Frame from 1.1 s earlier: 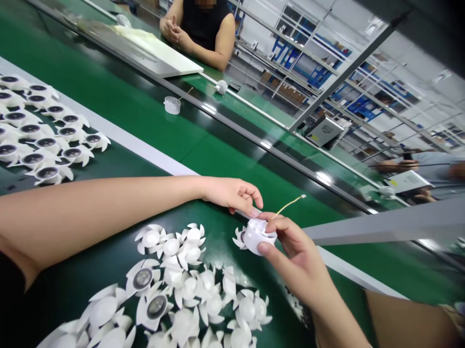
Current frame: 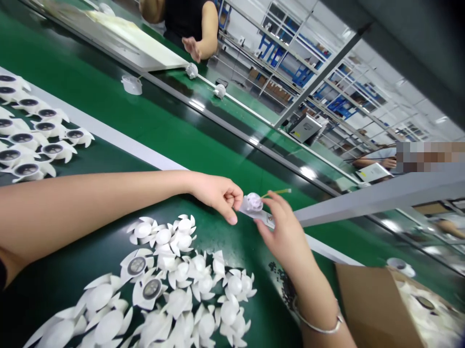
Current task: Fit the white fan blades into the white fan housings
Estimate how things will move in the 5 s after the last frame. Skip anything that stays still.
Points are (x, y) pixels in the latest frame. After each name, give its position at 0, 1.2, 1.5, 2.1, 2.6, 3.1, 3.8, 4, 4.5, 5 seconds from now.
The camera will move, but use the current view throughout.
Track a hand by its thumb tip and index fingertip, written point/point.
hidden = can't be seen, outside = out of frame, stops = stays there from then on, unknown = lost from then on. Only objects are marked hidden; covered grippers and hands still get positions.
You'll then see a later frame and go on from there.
white fan housing with wire: (253, 202) (216, 148) stops
white fan housing with wire: (400, 266) (400, 266) (400, 266) (400, 266) (400, 266) (400, 266) (347, 226) (341, 223) (338, 223) (286, 218)
small white fan blade: (218, 263) (236, 227) stops
left hand: (234, 230)/(235, 214) (227, 236)/(244, 225) (229, 236)/(244, 225) (227, 235)/(242, 224) (227, 234)/(241, 223) (229, 234)/(241, 223) (229, 235)/(242, 223) (229, 234)/(242, 223) (229, 235)/(242, 223) (247, 217)/(248, 215)
right hand: (261, 219)/(260, 205) (282, 261)/(279, 269) (255, 233)/(254, 237) (243, 231)/(241, 235) (309, 233)/(305, 239) (314, 219)/(313, 222) (326, 220)/(351, 229) (326, 219)/(339, 220) (327, 218)/(335, 219) (277, 240)/(280, 228)

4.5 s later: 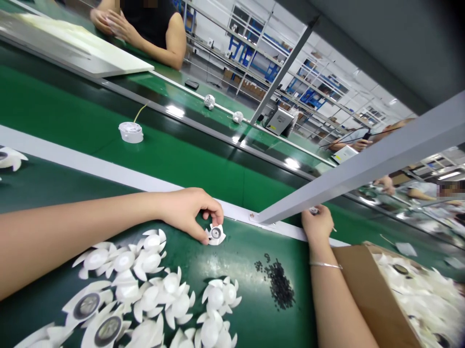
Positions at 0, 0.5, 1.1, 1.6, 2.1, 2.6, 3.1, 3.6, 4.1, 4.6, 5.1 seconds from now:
white fan housing with wire: (314, 210) (228, 223) (203, 235) (6, 103) stops
white fan housing with wire: (405, 248) (405, 248) (405, 248) (405, 248) (405, 248) (405, 248) (405, 248) (405, 248) (405, 248) (405, 248) (365, 232)
small white fan blade: (153, 242) (153, 242) (153, 242) (153, 242) (170, 239) (185, 241) (187, 241) (209, 227) (212, 232) stops
small white fan blade: (149, 262) (149, 262) (149, 262) (149, 264) (165, 258) (191, 259) stops
left hand: (205, 244)/(218, 228) (220, 222)/(224, 218) (217, 230)/(220, 219) (154, 253)/(171, 233) (160, 237)/(185, 227) (177, 245)/(195, 246) (176, 246)/(189, 242) (197, 238)/(206, 235) (201, 247)/(225, 216) (201, 247)/(225, 216) (202, 247)/(221, 218)
right hand: (307, 206)/(315, 205) (250, 241)/(251, 228) (222, 246)/(217, 242) (254, 222)/(253, 219) (272, 262)/(273, 268) (262, 258)/(265, 271) (240, 258)/(242, 241) (256, 251)/(260, 258) (221, 235)/(220, 242) (216, 237)/(215, 240) unknown

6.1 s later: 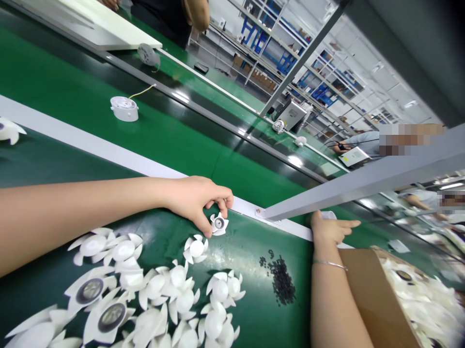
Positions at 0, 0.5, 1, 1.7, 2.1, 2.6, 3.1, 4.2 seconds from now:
white fan housing with wire: (327, 216) (336, 212) (305, 215) (201, 225) (210, 224) (105, 86) stops
small white fan blade: (195, 248) (195, 248) (195, 248) (195, 248) (195, 248) (198, 252) (202, 256) (222, 224)
left hand: (208, 238)/(228, 211) (207, 239)/(228, 212) (214, 234)/(231, 208) (218, 229)/(231, 204) (219, 226)/(223, 203) (191, 255)/(205, 249) (191, 257)/(209, 257) (212, 235)/(224, 221)
right hand: (314, 211)/(359, 225) (321, 208)/(353, 208) unknown

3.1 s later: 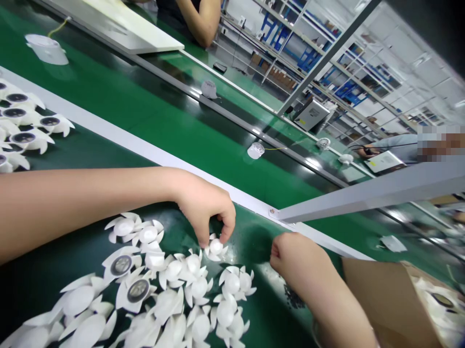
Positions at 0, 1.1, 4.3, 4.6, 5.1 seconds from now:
white fan housing with wire: (393, 244) (393, 244) (283, 209) (241, 218) (234, 218)
small white fan blade: (216, 247) (236, 220) (233, 219) (233, 219) hidden
left hand: (207, 246)/(223, 249) (226, 229)/(238, 217) (244, 199)/(250, 194) (247, 192)/(247, 192) (239, 217)/(245, 203)
right hand: (286, 260)/(285, 266) (253, 228)/(253, 232) (284, 223)/(306, 192) (248, 225)/(245, 208) (241, 227)/(241, 228)

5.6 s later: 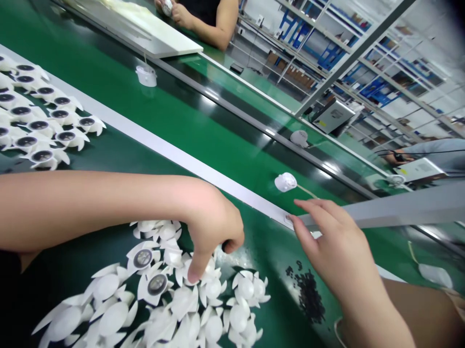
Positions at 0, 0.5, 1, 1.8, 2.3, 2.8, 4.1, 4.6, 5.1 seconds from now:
white fan housing with wire: (436, 276) (436, 276) (436, 276) (436, 276) (436, 276) (380, 237) (329, 228) (256, 223) (249, 220)
small white fan blade: (224, 259) (239, 254) (239, 251) (243, 244) (245, 243) (243, 243) (249, 231) hidden hidden
small white fan blade: (189, 274) (209, 257) stops
left hand: (192, 283)/(224, 260) (241, 253)/(226, 249) (244, 249)/(239, 232) (235, 248)/(242, 237) (236, 250)/(247, 238) (240, 252)/(249, 237) (250, 239)/(253, 225) (248, 237)/(261, 215) (249, 228)/(258, 209)
right hand: (297, 216)/(294, 204) (305, 263)/(303, 279) (304, 262)/(303, 274) (252, 243)/(250, 248) (261, 260)/(251, 269) (352, 241)/(359, 244) (321, 242)/(333, 230) (247, 245)/(260, 248) (256, 234)/(250, 229)

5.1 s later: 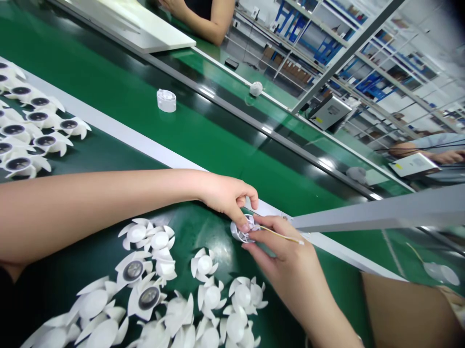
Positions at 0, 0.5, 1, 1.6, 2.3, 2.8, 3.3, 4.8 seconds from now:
white fan housing with wire: (243, 228) (265, 212) (298, 177) stops
small white fan blade: (204, 264) (204, 264) (216, 255) (236, 230) (242, 235) stops
left hand: (244, 233)/(254, 212) (225, 256)/(230, 226) (212, 261)/(225, 264) (231, 242)/(242, 242) (231, 244)/(247, 232) (231, 245)/(239, 230) (230, 244)/(239, 231) (230, 244)/(244, 231)
right hand: (252, 239)/(245, 234) (269, 225)/(267, 215) (307, 274)/(308, 286) (301, 271)/(299, 280) (265, 239)/(266, 247) (244, 238)/(244, 242) (244, 236)/(244, 238) (340, 238)/(359, 256)

